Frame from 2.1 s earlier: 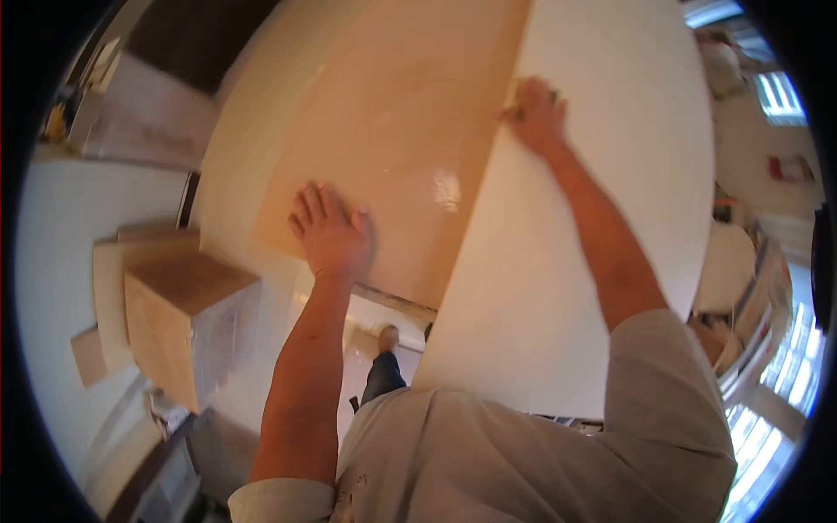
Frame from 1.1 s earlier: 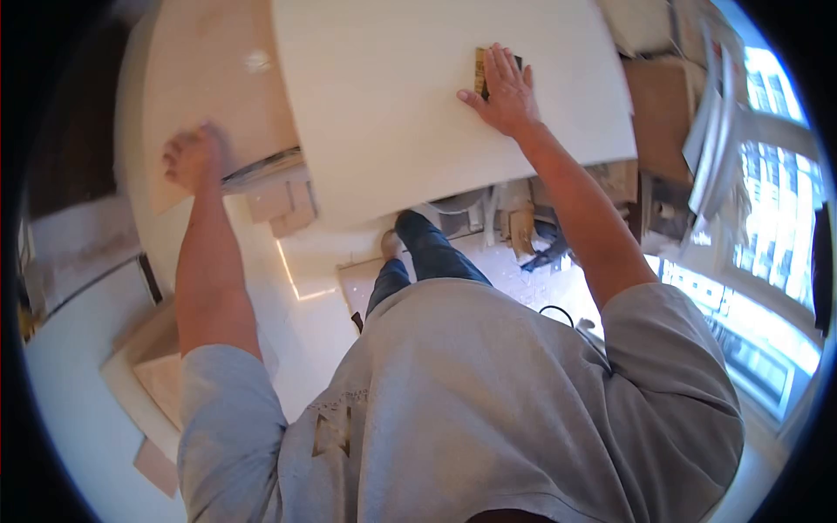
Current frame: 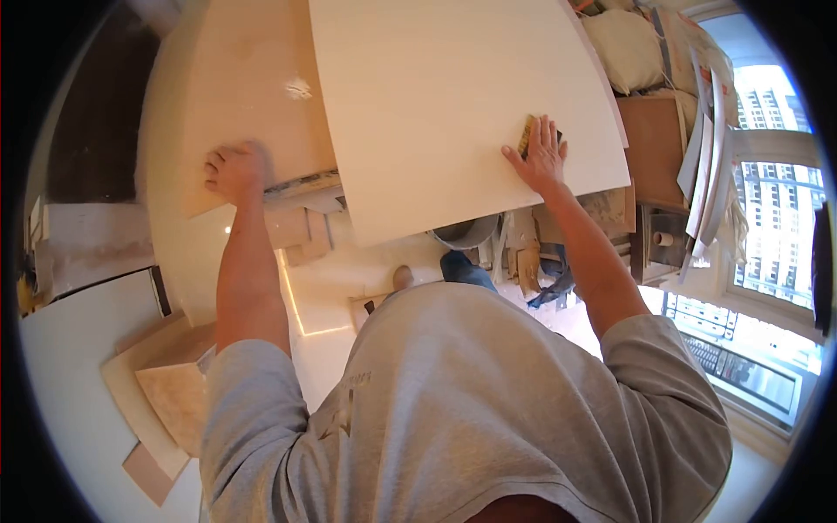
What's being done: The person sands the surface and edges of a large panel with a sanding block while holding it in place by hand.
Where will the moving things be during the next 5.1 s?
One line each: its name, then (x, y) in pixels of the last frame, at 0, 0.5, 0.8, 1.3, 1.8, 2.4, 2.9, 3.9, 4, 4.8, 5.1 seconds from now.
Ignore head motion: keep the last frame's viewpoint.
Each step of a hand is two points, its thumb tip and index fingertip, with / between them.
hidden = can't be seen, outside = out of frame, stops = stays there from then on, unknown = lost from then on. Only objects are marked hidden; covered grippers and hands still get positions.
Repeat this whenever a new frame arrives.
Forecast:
yellow and black sanding block: (540, 137) (539, 140) (540, 140) (537, 95) outside outside (577, 166) outside outside (596, 141) (572, 59)
left hand: (247, 142)/(217, 150) (249, 143)/(219, 151) (249, 142)/(219, 148) (267, 125)/(234, 143) (265, 127)/(230, 140) (269, 121)/(234, 136) (271, 123)/(239, 137) (271, 124)/(237, 134) (269, 126)/(235, 137) (272, 122)/(242, 135) (269, 127)/(242, 138)
right hand: (502, 149)/(540, 118) (501, 150)/(540, 118) (501, 153)/(539, 120) (508, 103)/(531, 77) outside (458, 10)/outside (548, 186)/(573, 147) outside outside (571, 155)/(591, 124) (552, 72)/(567, 45)

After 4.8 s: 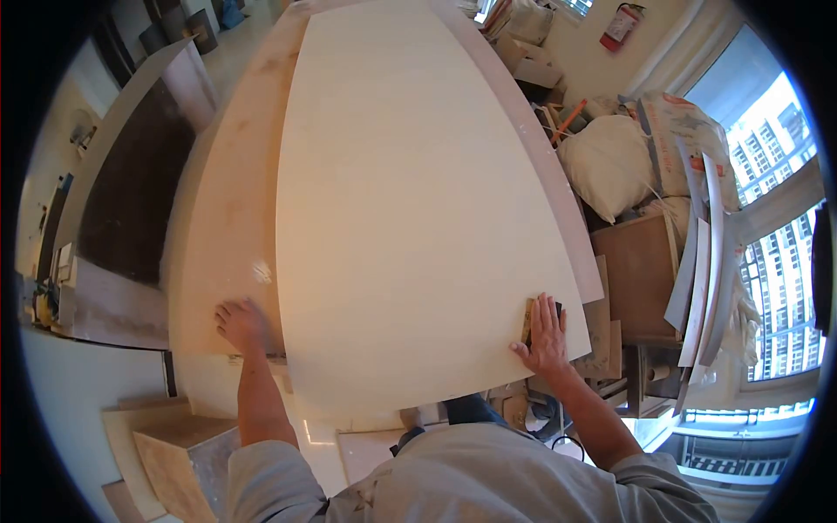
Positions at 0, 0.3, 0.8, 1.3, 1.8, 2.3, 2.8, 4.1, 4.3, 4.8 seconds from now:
yellow and black sanding block: (543, 320) (528, 219) (482, 100) (496, 110) (559, 263) (562, 269) (489, 100) (533, 344) (523, 313) (434, 120)
right hand: (510, 342)/(540, 299) (506, 239)/(523, 201) (469, 108)/(476, 89) (483, 118)/(491, 98) (528, 281)/(559, 245) (532, 287)/(562, 250) (467, 110)/(484, 90) (498, 371)/(532, 322) (490, 337)/(519, 292) (413, 137)/(429, 110)

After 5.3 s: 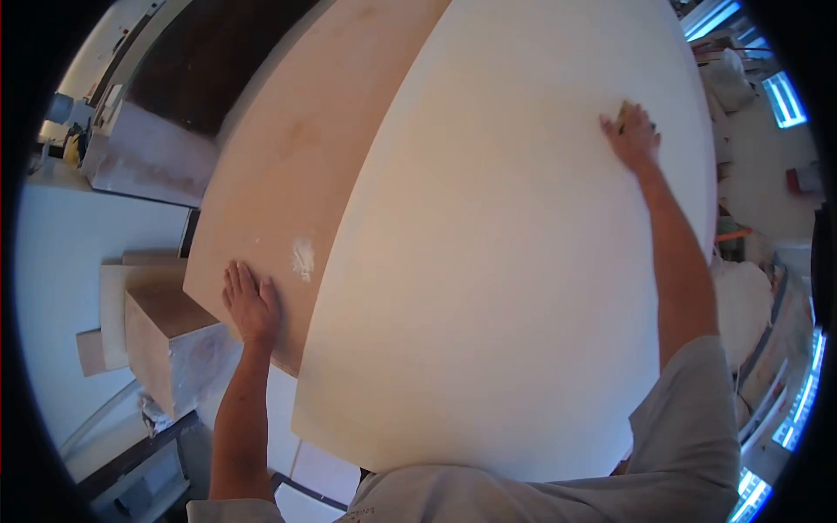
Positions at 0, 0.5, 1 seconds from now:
yellow and black sanding block: (634, 120) (532, 408) (508, 462)
right hand: (599, 121)/(633, 104) (485, 414)/(541, 380) (503, 470)/(507, 443)

